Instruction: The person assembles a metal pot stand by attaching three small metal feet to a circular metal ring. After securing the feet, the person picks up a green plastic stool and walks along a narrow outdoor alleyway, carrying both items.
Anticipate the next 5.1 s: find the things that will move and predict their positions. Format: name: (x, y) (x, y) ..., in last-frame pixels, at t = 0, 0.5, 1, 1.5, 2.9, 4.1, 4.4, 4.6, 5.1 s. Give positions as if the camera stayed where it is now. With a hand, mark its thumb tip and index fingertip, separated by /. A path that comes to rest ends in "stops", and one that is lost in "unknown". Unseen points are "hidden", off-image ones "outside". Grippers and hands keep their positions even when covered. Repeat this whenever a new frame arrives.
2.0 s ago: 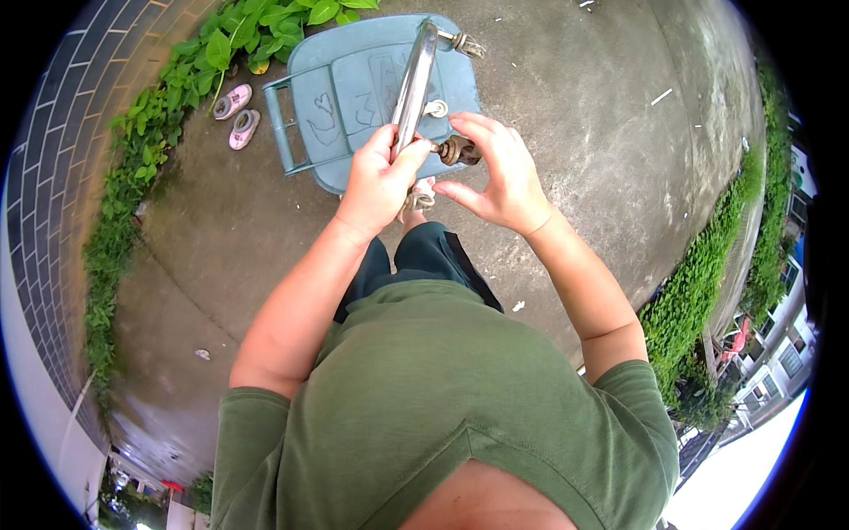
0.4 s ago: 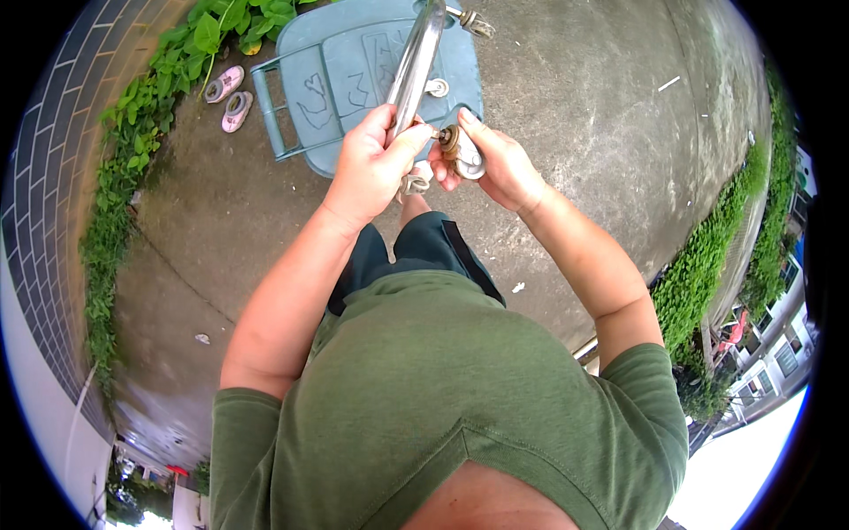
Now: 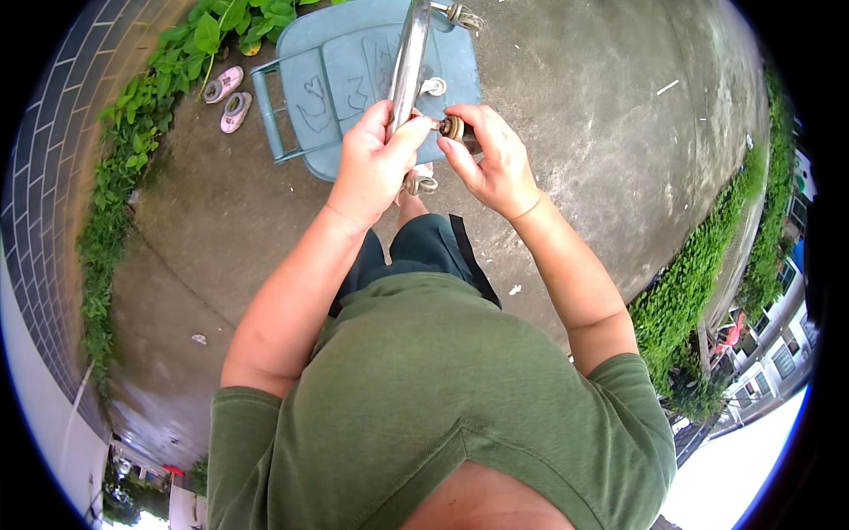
metal ring stand with caster wheels: (414, 79) (418, 89) (415, 78) (412, 90) (416, 81) (349, 70) (147, 178) (155, 285) (234, 407)
left hand: (423, 122)/(421, 119) (414, 142)/(412, 138) (422, 127)/(419, 123) (407, 139)/(406, 133) (426, 141)/(422, 137) (295, 65)/(302, 81) (103, 214)/(121, 215) (115, 293)/(130, 301) (204, 447)/(218, 445)
right hand: (442, 146)/(455, 117) (440, 130)/(433, 170) (444, 152)/(455, 122) (433, 144)/(424, 154) (454, 147)/(468, 106) (506, 89)/(496, 89) (476, 150)/(484, 147) (461, 130)/(469, 133) (334, 133)/(344, 111)

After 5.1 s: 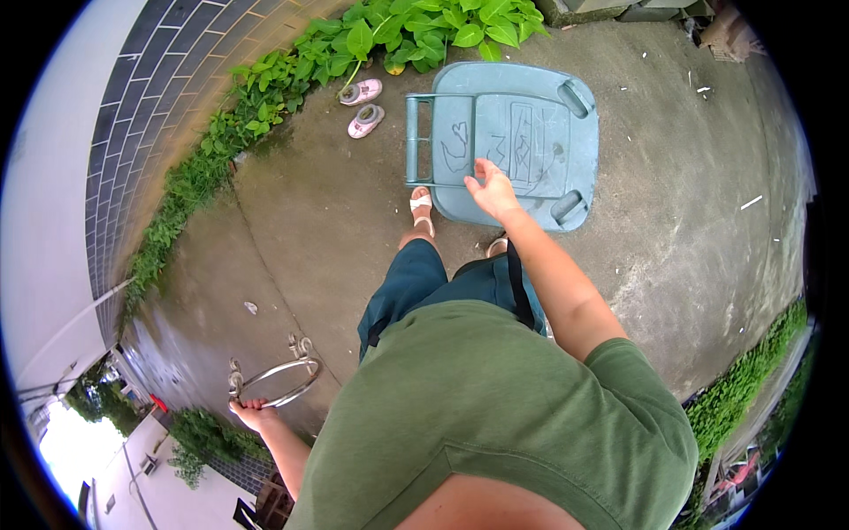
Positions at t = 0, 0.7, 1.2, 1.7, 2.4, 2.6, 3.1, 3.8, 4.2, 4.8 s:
metal ring stand with caster wheels: (276, 380) (252, 327) (389, 193) (612, 35) (763, 82) hidden hidden hidden hidden hidden
green plastic bin with lid: (511, 144) (544, 145) (652, 198) (710, 288) (766, 298) (777, 268) (797, 221) hidden hidden hidden
left hand: (228, 401)/(243, 406) (212, 350)/(223, 352) (339, 127)/(355, 150) (604, 4)/(602, 29) unknown
right hand: (469, 179)/(480, 162) (459, 147)/(466, 155) (681, 264)/(676, 275) (705, 316)/(699, 317) (758, 328)/(758, 324) (767, 301)/(768, 296) (794, 263)/(795, 261) unknown

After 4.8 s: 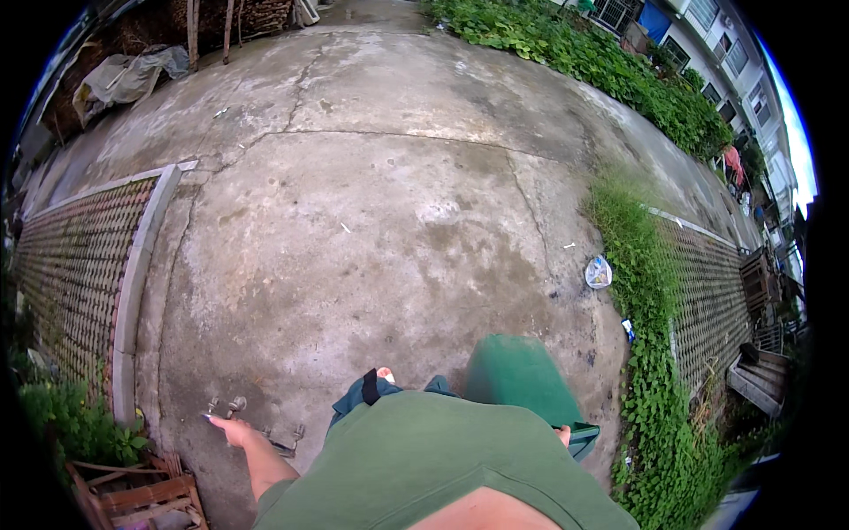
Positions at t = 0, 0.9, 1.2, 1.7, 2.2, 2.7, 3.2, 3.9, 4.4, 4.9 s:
metal ring stand with caster wheels: (255, 431) (300, 172) (321, 94) (331, 58) (334, 27) (340, 10) (339, 5) outside outside outside
green plastic bin with lid: (525, 384) (504, 159) (488, 113) (457, 67) (436, 39) (424, 23) (415, 10) (408, 1) outside outside
left hand: (211, 415)/(236, 417) (279, 152)/(292, 167) (297, 85)/(308, 94) (316, 51)/(324, 59) (323, 22)/(330, 27) (330, 5)/(336, 10) (332, 1)/(336, 5) outside outside outside
right hand: (564, 426)/(561, 431) (534, 174)/(531, 175) (516, 119)/(513, 120) (477, 64)/(475, 65) (456, 36)/(455, 36) (439, 19)/(437, 19) (429, 6)/(427, 6) outside outside outside

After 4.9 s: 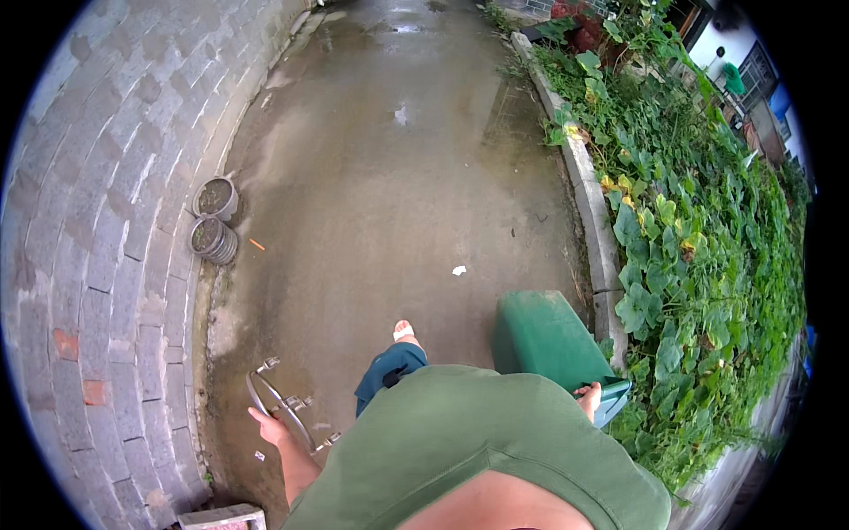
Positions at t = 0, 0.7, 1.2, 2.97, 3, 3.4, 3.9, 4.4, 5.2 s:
metal ring stand with caster wheels: (281, 411) (304, 144) (334, 61) outside outside outside outside outside outside
green plastic bin with lid: (552, 348) (520, 161) (496, 83) outside outside outside outside outside outside
left hand: (247, 404)/(272, 413) (273, 138)/(290, 152) (314, 52)/(326, 60) outside outside outside outside outside outside
right hand: (597, 380)/(592, 384) (559, 163)/(556, 164) (530, 85)/(527, 84) outside outside outside outside outside outside

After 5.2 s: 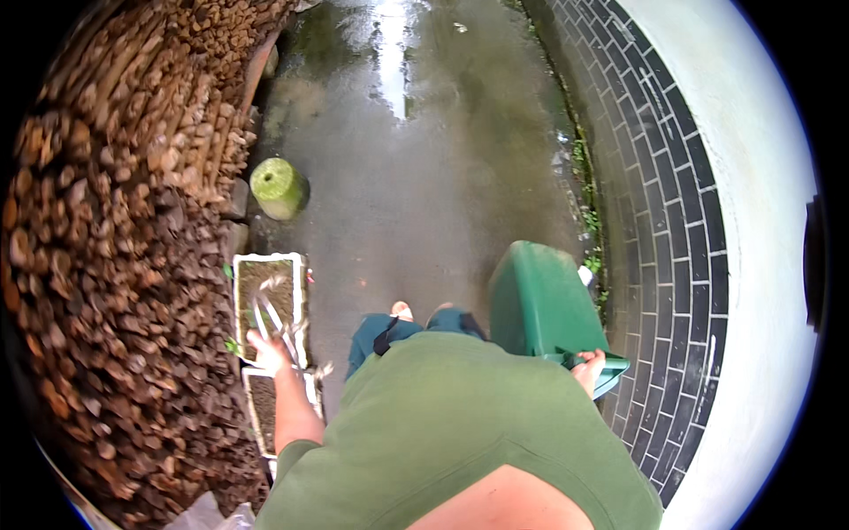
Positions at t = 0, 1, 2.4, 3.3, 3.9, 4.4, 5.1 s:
metal ring stand with caster wheels: (276, 331) (282, 61) outside outside outside outside outside
green plastic bin with lid: (548, 309) (490, 50) outside outside outside outside outside
left hand: (249, 333)/(273, 341) (265, 52)/(278, 67) outside outside outside outside outside
right hand: (598, 350)/(592, 354) (531, 60)/(527, 60) outside outside outside outside outside

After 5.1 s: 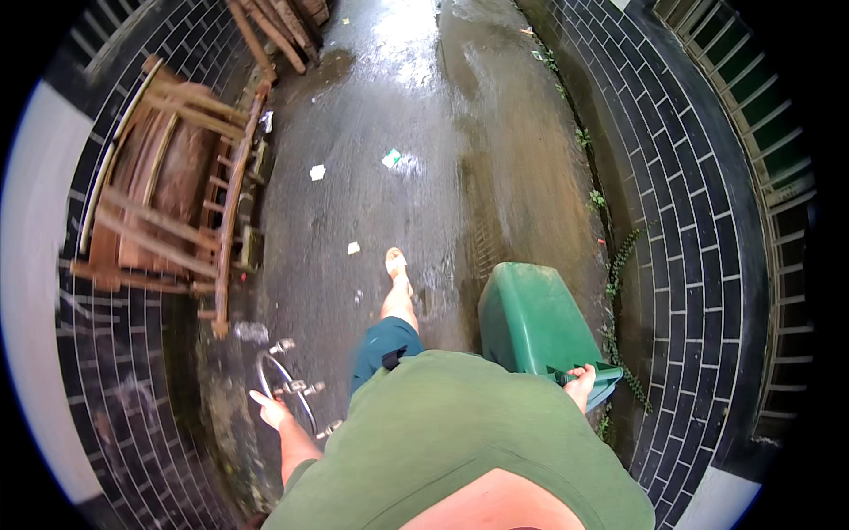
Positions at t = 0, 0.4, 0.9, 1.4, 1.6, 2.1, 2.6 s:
metal ring stand with caster wheels: (289, 395) (274, 165) (313, 63) (324, 13) outside outside outside
green plastic bin with lid: (539, 325) (536, 195) (513, 83) (485, 22) (474, 12) outside outside
left hand: (249, 388)/(275, 397) (246, 160)/(268, 175) (286, 59)/(303, 71) (311, 8)/(323, 16) outside outside outside
right hand: (588, 363)/(583, 369) (584, 224)/(581, 228) (549, 90)/(546, 91) (517, 26)/(513, 26) (504, 12)/(501, 12) outside outside

